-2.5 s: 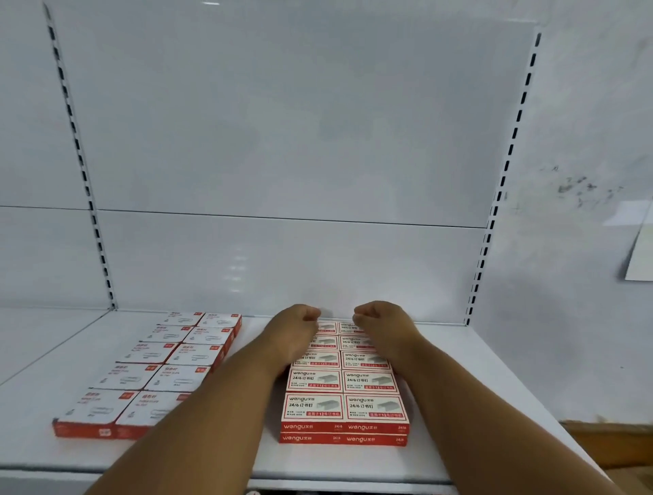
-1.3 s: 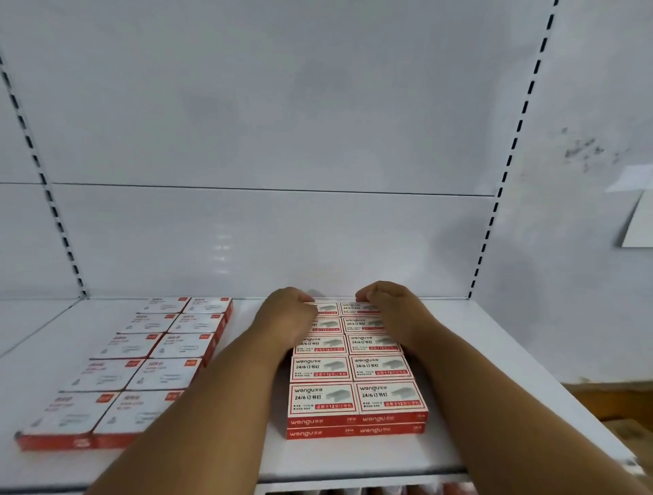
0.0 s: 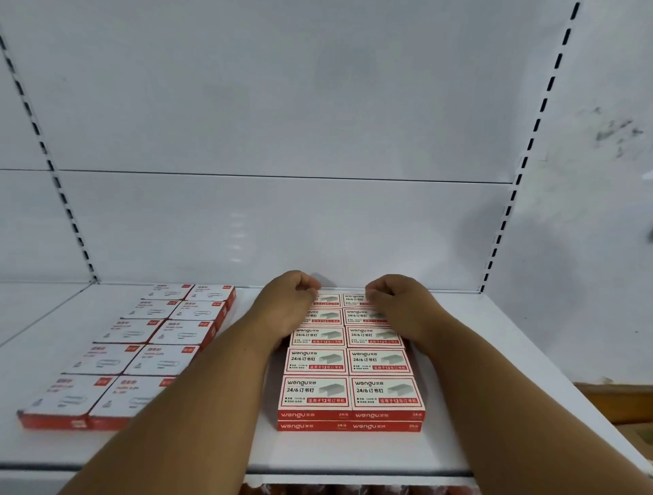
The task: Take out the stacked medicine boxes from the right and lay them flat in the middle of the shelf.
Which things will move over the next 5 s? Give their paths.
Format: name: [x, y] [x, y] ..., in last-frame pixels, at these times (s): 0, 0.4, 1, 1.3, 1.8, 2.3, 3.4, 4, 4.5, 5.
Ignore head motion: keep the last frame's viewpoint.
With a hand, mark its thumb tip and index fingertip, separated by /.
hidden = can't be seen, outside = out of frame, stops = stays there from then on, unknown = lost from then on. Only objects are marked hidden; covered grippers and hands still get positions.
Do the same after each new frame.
left hand: [313, 286]/[324, 285] [321, 284]/[334, 279] [325, 292]/[340, 287] [326, 297]/[341, 287] [325, 298]/[343, 289] [289, 285]/[283, 304] [317, 282]/[307, 273] [329, 290]/[333, 291] [302, 300]/[286, 312] [308, 303]/[291, 319]
right hand: [368, 289]/[364, 293] [372, 263]/[360, 279] [358, 279]/[350, 286] [351, 290]/[342, 293] [352, 290]/[342, 293] [386, 288]/[397, 305] [359, 286]/[371, 280] [353, 295]/[348, 297] [374, 305]/[399, 331] [379, 301]/[394, 322]

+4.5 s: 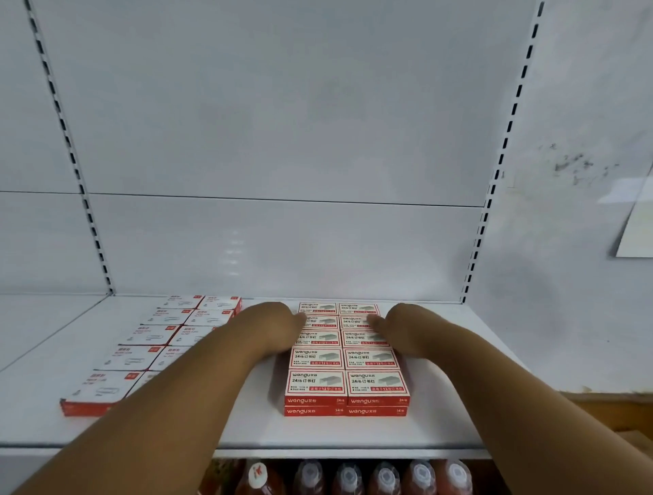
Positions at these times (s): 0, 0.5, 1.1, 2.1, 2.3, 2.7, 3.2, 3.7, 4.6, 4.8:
left hand: [303, 308]/[288, 320] [308, 311]/[293, 327] [308, 311]/[293, 326] [313, 315]/[296, 337] [309, 306]/[290, 333] [312, 328]/[297, 347] [311, 325]/[295, 351] [307, 334]/[295, 357] [310, 359]/[281, 397] [313, 355]/[283, 362]
right hand: [366, 313]/[389, 337] [371, 309]/[385, 329] [370, 313]/[383, 330] [371, 312]/[383, 327] [374, 312]/[391, 335] [375, 327]/[390, 354] [372, 326]/[389, 354] [376, 334]/[394, 368] [380, 350]/[405, 388] [380, 350]/[405, 361]

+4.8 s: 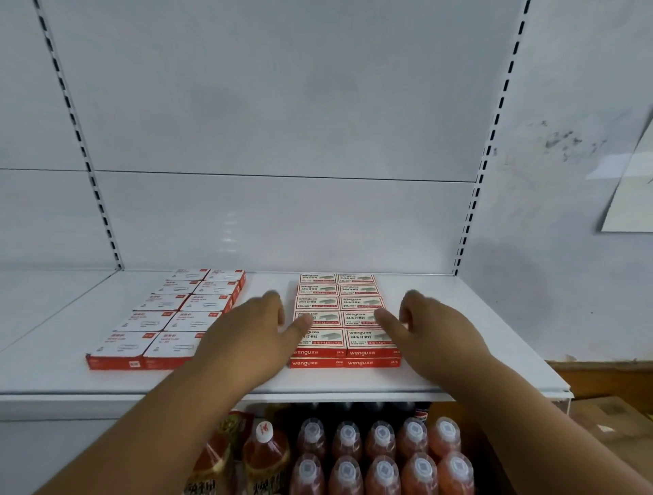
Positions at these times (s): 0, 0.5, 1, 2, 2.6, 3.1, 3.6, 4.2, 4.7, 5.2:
left hand: [315, 315]/[287, 323] [339, 358]/[340, 331] [337, 361]/[342, 328] [345, 358]/[338, 281] [339, 312]/[330, 271] [334, 297]/[329, 275] [304, 253]/[310, 258] [309, 256]/[320, 267] [301, 250]/[314, 258] [290, 242]/[298, 253]
right hand: [376, 310]/[399, 321] [357, 357]/[347, 318] [358, 364]/[352, 335] [347, 364]/[353, 285] [347, 339]/[352, 280] [343, 301]/[352, 279] [387, 236]/[376, 252] [374, 238]/[362, 257] [372, 239]/[360, 254] [379, 237]/[363, 250]

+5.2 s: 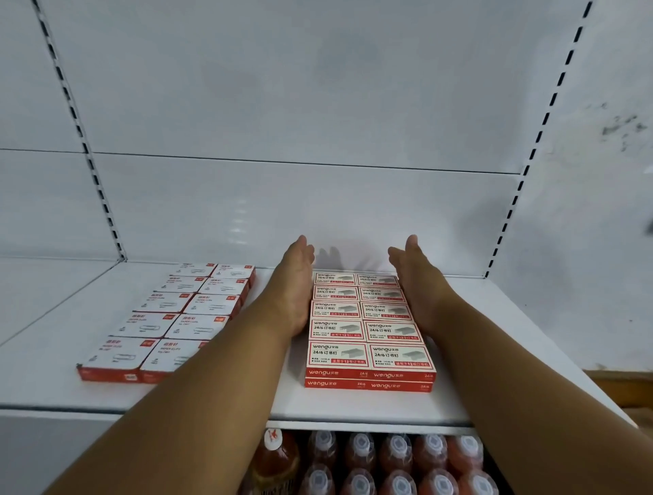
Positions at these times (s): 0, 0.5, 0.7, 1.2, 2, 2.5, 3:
stack of red and white Wengu boxes: [364, 328] [364, 327] [365, 328] [365, 328] [365, 331] [363, 335] [367, 342]
left hand: [305, 239]/[314, 250] [307, 238]/[317, 245] [309, 248]/[333, 269] [312, 264]/[341, 285] [309, 264]/[335, 291] [304, 282]/[334, 308] [311, 281]/[337, 310]
right hand: [408, 236]/[386, 249] [408, 237]/[390, 247] [417, 245]/[398, 258] [415, 265]/[401, 275] [424, 263]/[402, 269] [429, 282]/[403, 307] [420, 280]/[390, 307]

